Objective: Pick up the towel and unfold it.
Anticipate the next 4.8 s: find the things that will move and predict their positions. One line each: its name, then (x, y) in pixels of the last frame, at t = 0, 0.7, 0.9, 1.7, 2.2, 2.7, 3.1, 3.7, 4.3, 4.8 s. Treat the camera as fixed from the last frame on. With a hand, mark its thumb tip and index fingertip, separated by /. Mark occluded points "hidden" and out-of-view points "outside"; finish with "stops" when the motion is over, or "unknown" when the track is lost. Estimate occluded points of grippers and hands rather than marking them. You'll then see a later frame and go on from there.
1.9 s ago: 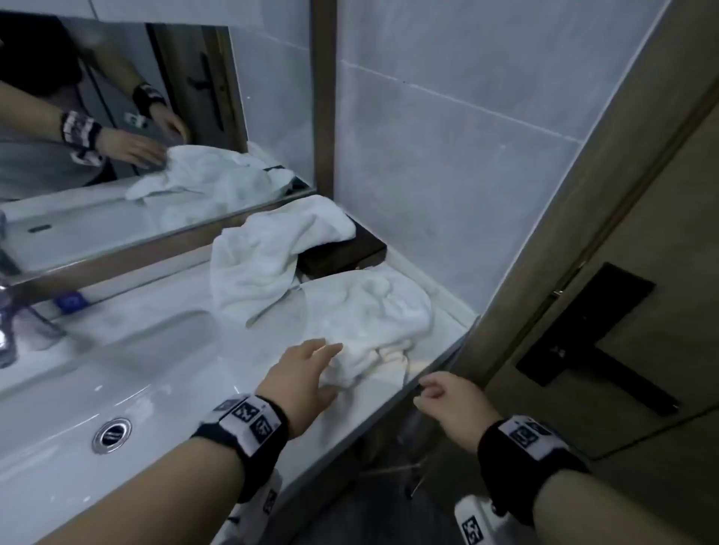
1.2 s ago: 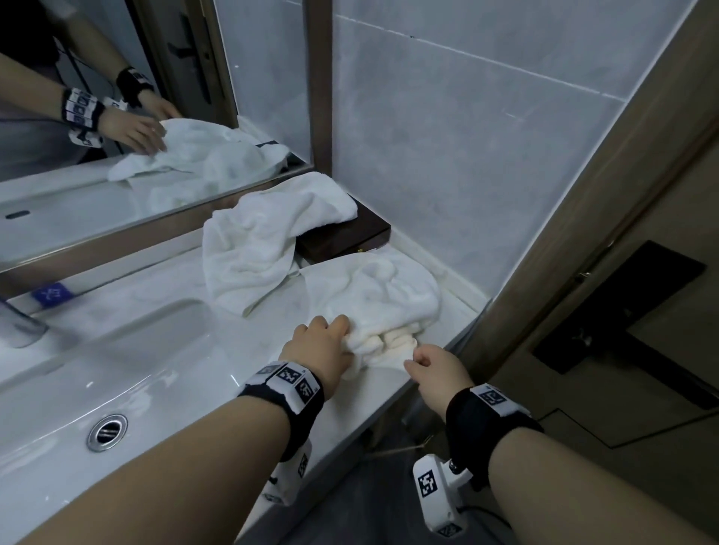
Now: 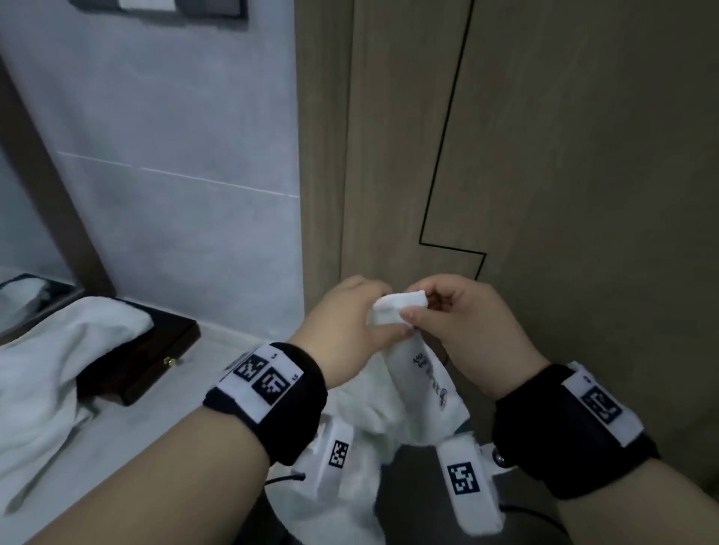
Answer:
white towel with red lettering: (376, 405) (452, 389) (452, 400) (479, 426) (489, 431) (445, 403) (419, 409) (375, 433) (312, 494) outside
left hand: (414, 325)/(400, 315) (457, 264)/(460, 278) (437, 273)/(445, 281) (438, 326)/(451, 326) (438, 337)/(440, 337) (423, 311)/(399, 332) (390, 304)/(393, 316) (320, 320)/(317, 325) (204, 406)/(174, 440) (130, 466)/(81, 496)
right hand: (406, 310)/(402, 305) (479, 364)/(483, 371) (507, 359)/(511, 371) (564, 342)/(563, 347) (549, 328)/(591, 354) (534, 377)/(551, 349) (526, 381)/(516, 387) (459, 344)/(473, 357) (360, 361)/(381, 369) (313, 384)/(346, 371)

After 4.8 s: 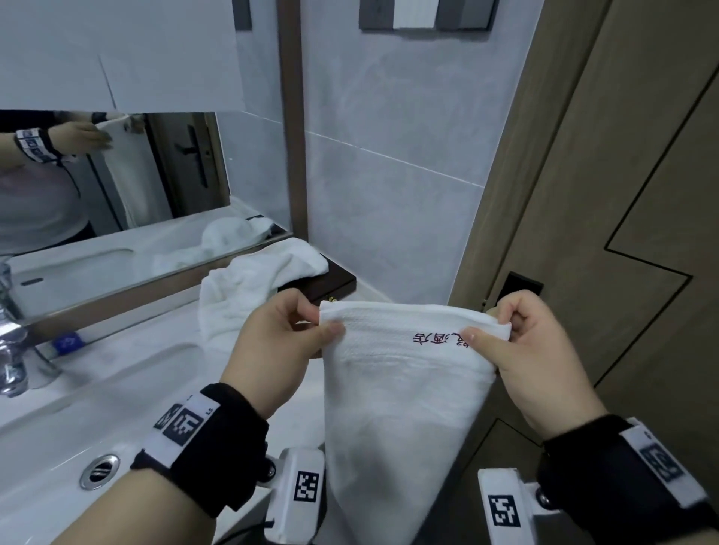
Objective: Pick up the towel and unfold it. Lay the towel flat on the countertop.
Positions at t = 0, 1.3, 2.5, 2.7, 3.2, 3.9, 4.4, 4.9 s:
white towel with red lettering: (399, 416) (336, 399) (328, 429) (310, 424) (302, 408) stops
left hand: (339, 327)/(312, 331) (291, 366)/(292, 354) (255, 398)/(255, 415) (243, 388)/(246, 394) (241, 386)/(241, 388) (242, 386)/(239, 383) (233, 393)/(241, 382) (246, 386)/(237, 396)
right hand: (465, 331)/(499, 328) (376, 296)/(378, 312) (336, 350)/(339, 355) (321, 351)/(322, 349) (310, 349)/(308, 344) (315, 352)/(303, 348) (320, 353)/(319, 353) (312, 354)/(324, 354)

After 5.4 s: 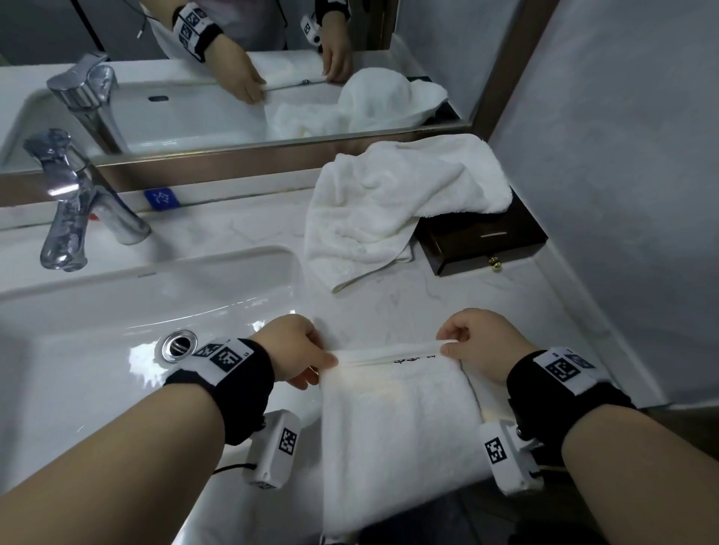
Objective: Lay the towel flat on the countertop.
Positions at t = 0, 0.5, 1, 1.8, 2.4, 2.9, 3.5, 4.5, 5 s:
white towel with red lettering: (400, 433) (399, 427) (396, 426) (395, 431) (396, 431) (397, 434) (396, 441) (398, 450) (401, 456)
left hand: (331, 362)/(319, 357) (325, 345)/(335, 345) (321, 340)/(321, 347) (299, 364)/(319, 371) (323, 357)/(322, 349) (324, 369)/(322, 362) (327, 371)/(320, 376) (335, 408)/(315, 391) (344, 409)/(338, 409)
right hand: (444, 347)/(439, 339) (442, 335)/(439, 334) (442, 331)/(436, 330) (458, 355)/(451, 366) (412, 341)/(436, 340) (420, 355)/(421, 345) (424, 363)/(424, 360) (449, 375)/(439, 386) (424, 382)/(439, 381)

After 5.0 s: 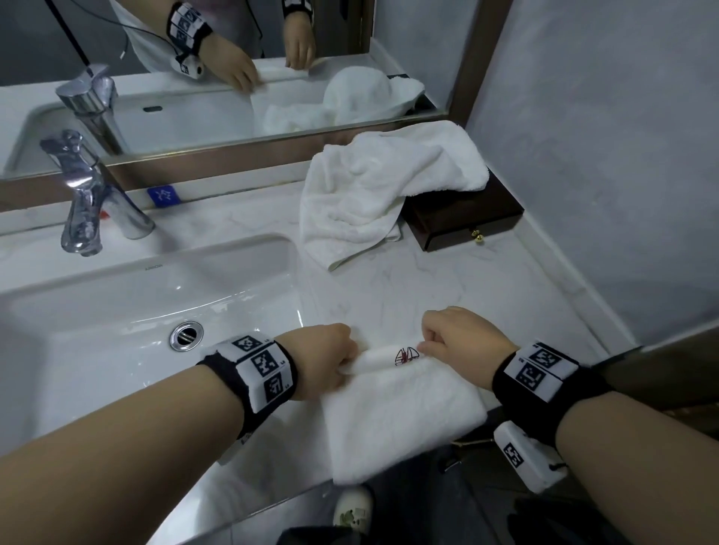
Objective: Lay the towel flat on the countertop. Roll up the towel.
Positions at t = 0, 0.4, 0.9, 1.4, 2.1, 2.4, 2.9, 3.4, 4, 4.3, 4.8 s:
white towel with red lettering: (400, 407) (401, 409) (406, 399) (417, 378) (421, 377) (421, 377) (416, 380) (420, 383) (421, 390) (421, 392) (420, 398)
left hand: (346, 371)/(340, 369) (357, 381)/(336, 371) (359, 352)/(361, 333) (359, 311)/(362, 303) (346, 311)/(350, 314) (360, 310)/(362, 316) (354, 318)/(353, 301) (354, 337)/(359, 312) (356, 352)/(361, 334) (375, 337)/(364, 342) (376, 353)/(371, 329)
right hand: (418, 341)/(431, 340) (418, 347)/(417, 335) (434, 337)/(440, 331) (442, 305)/(446, 300) (457, 312)/(451, 308) (445, 303)/(454, 310) (440, 299)/(438, 294) (443, 313)/(444, 304) (452, 334)/(455, 322) (468, 334)/(465, 335) (458, 338)/(467, 332)

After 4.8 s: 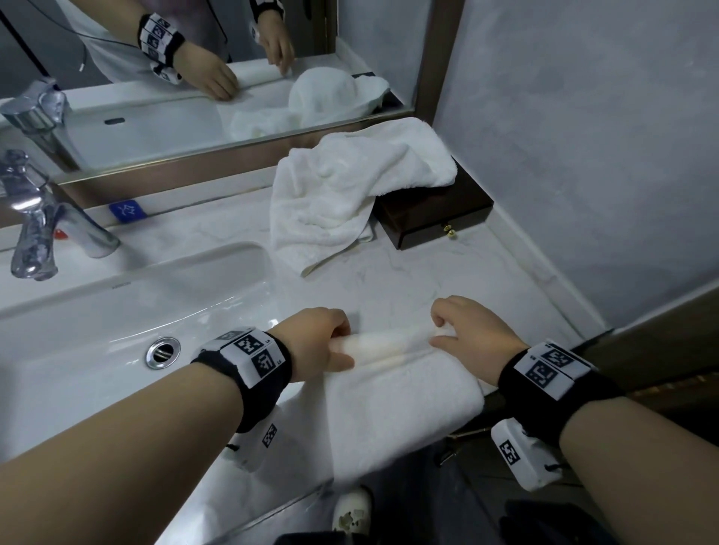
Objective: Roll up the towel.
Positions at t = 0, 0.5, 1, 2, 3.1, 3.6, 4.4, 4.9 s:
white towel with red lettering: (399, 399) (399, 402) (399, 402) (403, 409) (378, 381) (377, 386) (385, 394) (386, 402)
left hand: (352, 357)/(347, 333) (352, 367)/(353, 346) (355, 365)/(353, 336) (374, 390)/(363, 374) (339, 322)/(342, 305) (322, 342)/(355, 290) (349, 349)/(350, 327) (352, 362)/(356, 333)
right hand: (433, 335)/(442, 328) (443, 349)/(429, 338) (435, 355)/(436, 356) (431, 370)/(432, 363) (372, 302)/(369, 287) (386, 313)/(368, 289) (410, 330)/(374, 307) (396, 336)/(382, 323)

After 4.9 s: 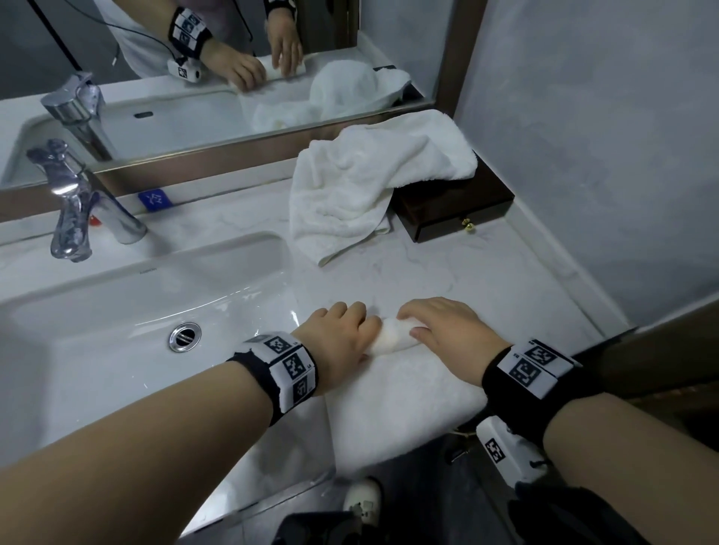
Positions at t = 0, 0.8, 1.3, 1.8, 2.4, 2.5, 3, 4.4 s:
white towel with red lettering: (399, 391) (398, 399) (392, 391) (395, 369) (394, 367) (395, 369) (394, 379) (399, 390)
left hand: (367, 350)/(371, 322) (383, 371)/(373, 344) (374, 341)/(368, 318) (366, 311)/(360, 291) (353, 308)/(355, 287) (349, 311)/(356, 289) (373, 313)/(375, 283) (384, 339)/(388, 305)
right hand: (411, 326)/(397, 313) (417, 352)/(411, 339) (428, 337)/(395, 301) (428, 303)/(390, 272) (444, 300)/(388, 262) (439, 304)/(389, 264) (406, 339)/(403, 283) (411, 333)/(408, 312)

